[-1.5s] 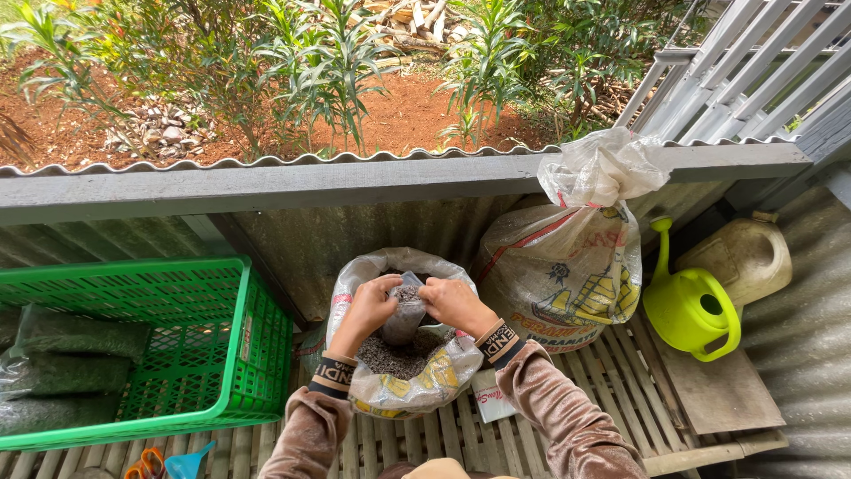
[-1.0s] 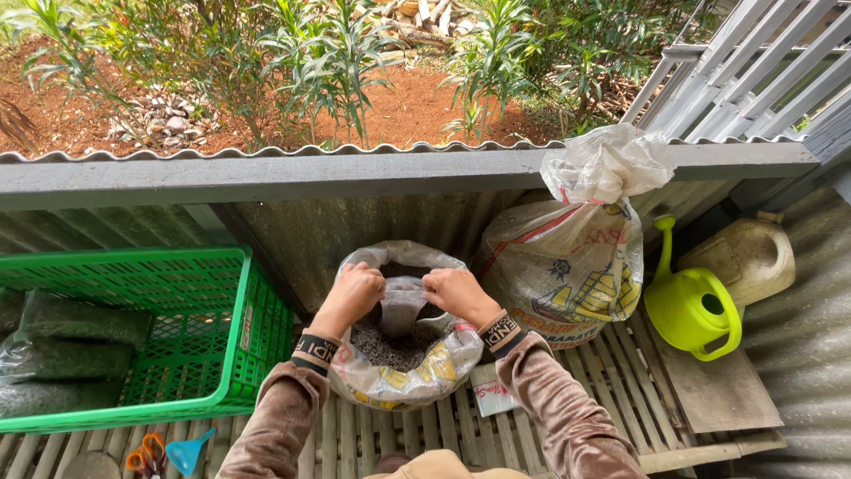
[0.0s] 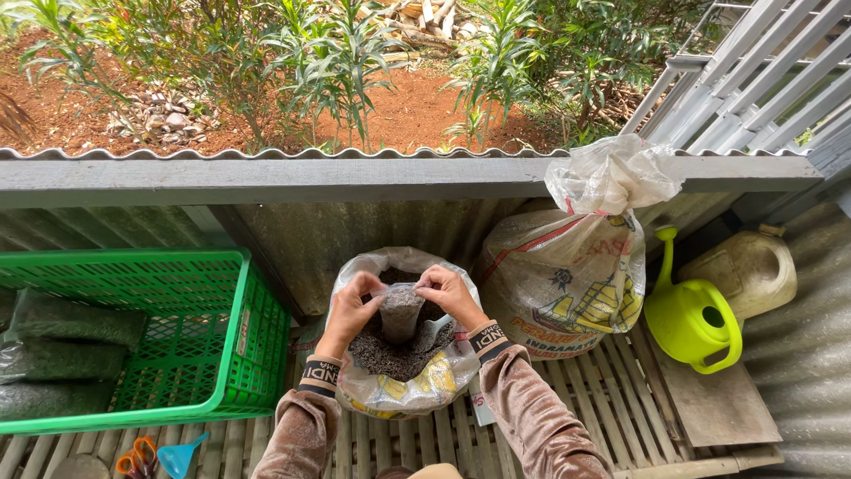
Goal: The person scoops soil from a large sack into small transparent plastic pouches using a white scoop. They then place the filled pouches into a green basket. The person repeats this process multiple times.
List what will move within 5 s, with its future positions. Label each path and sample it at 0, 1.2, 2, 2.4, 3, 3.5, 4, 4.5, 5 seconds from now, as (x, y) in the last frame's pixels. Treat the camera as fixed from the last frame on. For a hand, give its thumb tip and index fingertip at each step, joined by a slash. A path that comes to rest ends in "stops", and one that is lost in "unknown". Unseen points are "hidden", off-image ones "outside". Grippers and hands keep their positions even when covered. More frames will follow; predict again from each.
transparent plastic soil pouch: (400, 310) (400, 311) (395, 309) (393, 303) (396, 286) (405, 250) (396, 259) (382, 288) (385, 312)
left hand: (384, 297)/(378, 289) (380, 296)/(382, 289) (373, 293)/(368, 294) (370, 287)/(367, 288) (364, 264)/(366, 273) (360, 240)/(364, 245) (353, 245)/(357, 251) (344, 276)/(350, 280) (354, 291)/(356, 295)
right hand: (416, 291)/(418, 289) (423, 287)/(412, 281) (414, 281)/(415, 280) (409, 274)/(405, 275) (437, 251)/(436, 245) (409, 304)/(401, 304) (420, 332)/(424, 328) (425, 319)/(421, 301) (410, 279)/(398, 270)

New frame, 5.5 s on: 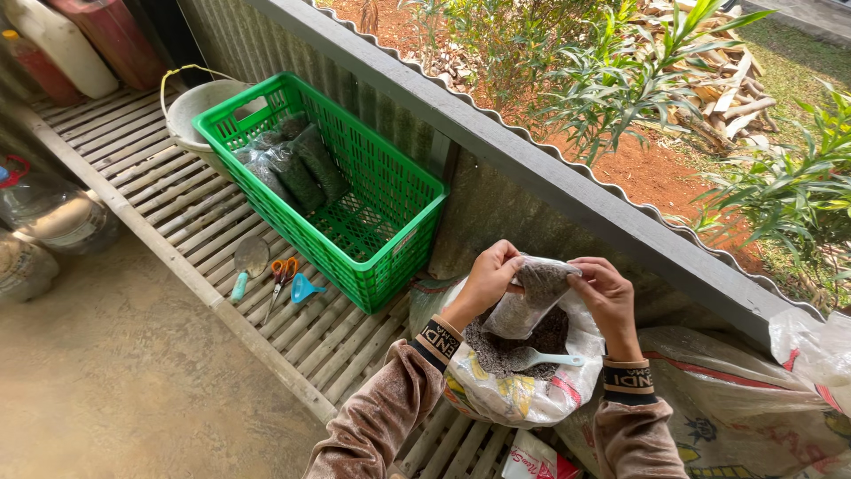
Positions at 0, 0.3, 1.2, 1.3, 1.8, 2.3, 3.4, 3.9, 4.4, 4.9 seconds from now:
transparent plastic soil pouch: (531, 295) (520, 262) (369, 111) (356, 107) (325, 113) (296, 141) (277, 161) (278, 167) (287, 184) (287, 184)
left hand: (522, 259)/(522, 263) (509, 217)/(507, 222) (345, 75)/(346, 83) (332, 77)/(333, 84) (303, 97)/(304, 102) (281, 137)/(281, 141) (260, 156)/(252, 154) (265, 172)/(258, 168) (285, 158)/(272, 139) (342, 167)/(336, 146)
right hand: (571, 279)/(573, 264) (571, 232)/(567, 229) (403, 66)/(401, 67) (386, 66)/(385, 68) (342, 85)/(341, 86) (310, 123)/(311, 126) (277, 157)/(280, 160) (276, 160)/(278, 159) (285, 160)/(295, 138) (343, 162)/(360, 142)

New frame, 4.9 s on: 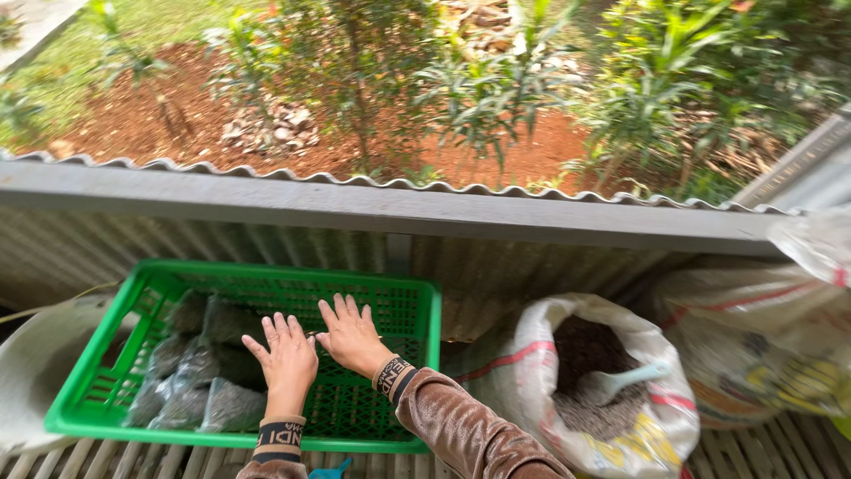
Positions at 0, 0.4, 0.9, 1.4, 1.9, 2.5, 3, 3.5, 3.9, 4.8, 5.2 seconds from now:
red and white packet of pouches: hidden (665, 455) (665, 455) (665, 455) outside (647, 453) (632, 450) (636, 449) (635, 442) (652, 462) (652, 460)
left hand: (312, 338)/(287, 317) (432, 322)/(418, 292) (613, 386)/(609, 348) (648, 415)/(643, 376) outside/(801, 445) outside/(725, 469) outside/(677, 465) outside/(676, 472) outside/(678, 446) (684, 468)/(682, 463) outside
right hand: (319, 337)/(323, 300) (443, 327)/(450, 290) (624, 382)/(630, 354) (706, 411)/(703, 391) outside outside outside/(699, 474) outside/(690, 452) (688, 467)/(685, 460) outside/(700, 474) outside/(697, 476)

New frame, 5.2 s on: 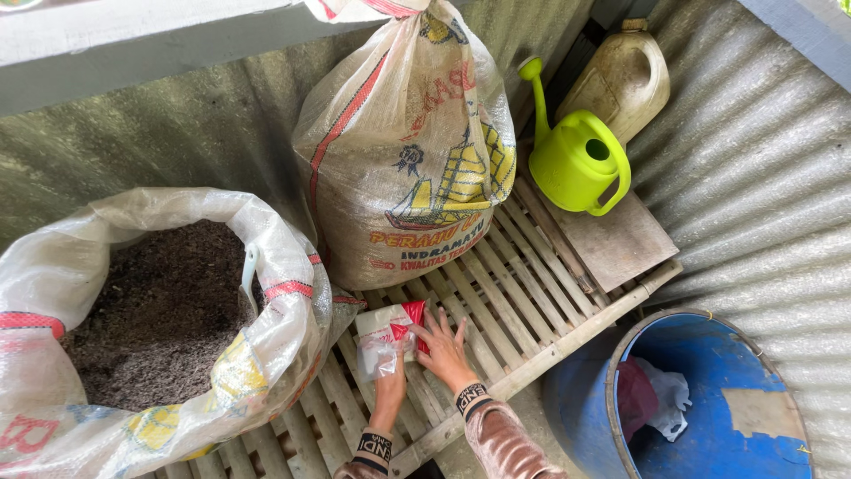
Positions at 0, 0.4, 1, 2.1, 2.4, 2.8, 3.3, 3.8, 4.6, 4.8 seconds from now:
transparent plastic soil pouch: (379, 353) (379, 350) (353, 344) outside outside outside (56, 320) (71, 303) (97, 268) (98, 285)
red and white packet of pouches: (394, 326) (398, 323) hidden (313, 364) stops
left hand: (400, 347)/(403, 336) (397, 344)/(405, 333) (320, 333)/(315, 279) outside outside outside outside (15, 304)/(6, 293) (76, 274)/(66, 261) (64, 282)/(45, 254)
right hand: (419, 354)/(412, 326) (409, 360)/(408, 322) (430, 296)/(385, 318) outside outside outside (80, 276)/(91, 266) (87, 289)/(86, 288) (99, 239)/(97, 227) (99, 279)/(97, 252)

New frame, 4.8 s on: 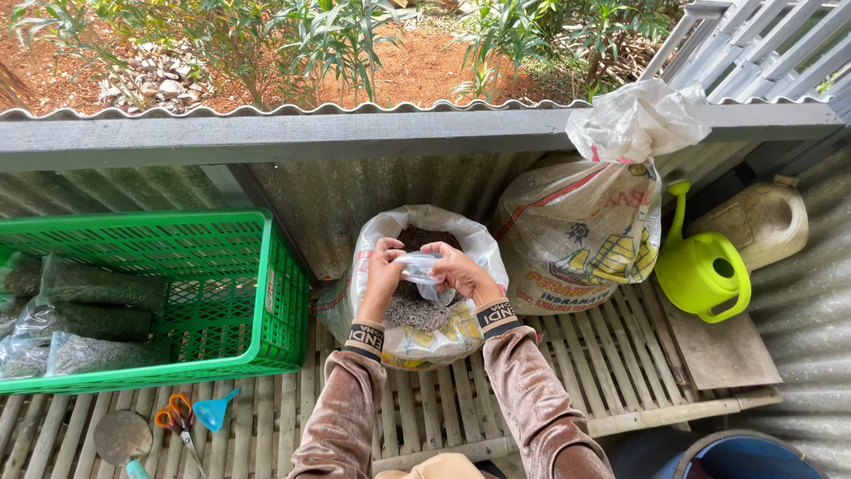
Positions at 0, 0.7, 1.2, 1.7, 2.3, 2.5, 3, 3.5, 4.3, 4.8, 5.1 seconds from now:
transparent plastic soil pouch: (423, 271) (426, 267) (406, 273) (394, 315) (390, 300) (391, 298) (397, 295) (399, 264) (438, 288) (442, 294) (431, 289)
white plastic scoop: (443, 295) (443, 295) (451, 284) (436, 249) (406, 266) (425, 276) (432, 288) (432, 284) (457, 263) (450, 275) (441, 268)
left hand: (405, 264)/(402, 246) (412, 267)/(420, 244) (390, 277)/(380, 249) (369, 317)/(371, 287) (365, 305)/(361, 277) (363, 304)/(359, 275) (360, 304)/(358, 273) (373, 282)/(365, 244) (416, 278)/(419, 252) (442, 293)/(447, 266) (435, 290)/(436, 258)
right hand: (433, 270)/(426, 253) (446, 294)/(438, 289) (462, 278)/(466, 280) (411, 255)/(404, 253) (406, 270)/(396, 268) (428, 277)/(423, 278) (442, 287)/(444, 285) (447, 280)/(434, 281) (485, 260)/(468, 255) (450, 266)/(454, 265) (436, 263)/(439, 260)

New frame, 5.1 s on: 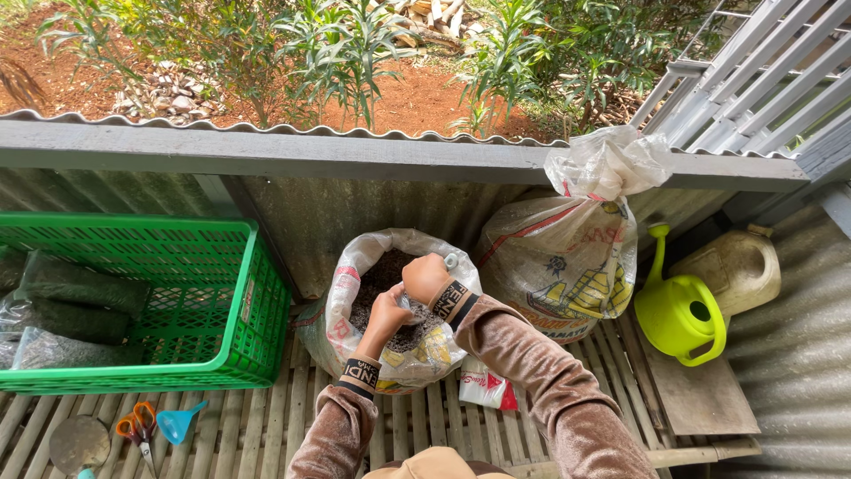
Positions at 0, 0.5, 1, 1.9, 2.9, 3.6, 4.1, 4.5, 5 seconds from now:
transparent plastic soil pouch: (408, 313) (376, 285) (369, 280) (370, 286) (418, 318) (415, 313) (410, 304) (379, 285) (377, 286)
white plastic scoop: (422, 293) (437, 295) (416, 281) (403, 317) (432, 294) (434, 287) (438, 272) (426, 284) (413, 328)
left hand: (412, 314)/(416, 283) (374, 294)/(364, 266) (365, 291)/(354, 263) (363, 294)/(357, 262) (414, 315)/(420, 288) (412, 310)/(412, 280) (405, 307)/(403, 278) (376, 294)/(369, 263) (371, 293)/(363, 264)
right hand: (416, 288)/(420, 285) (448, 290)/(449, 291) (418, 284)/(420, 287) (423, 308)/(414, 305) (442, 286)/(445, 286) (449, 278)/(451, 279) (447, 273)/(449, 276) (415, 291)/(417, 294) (418, 327)/(418, 324)

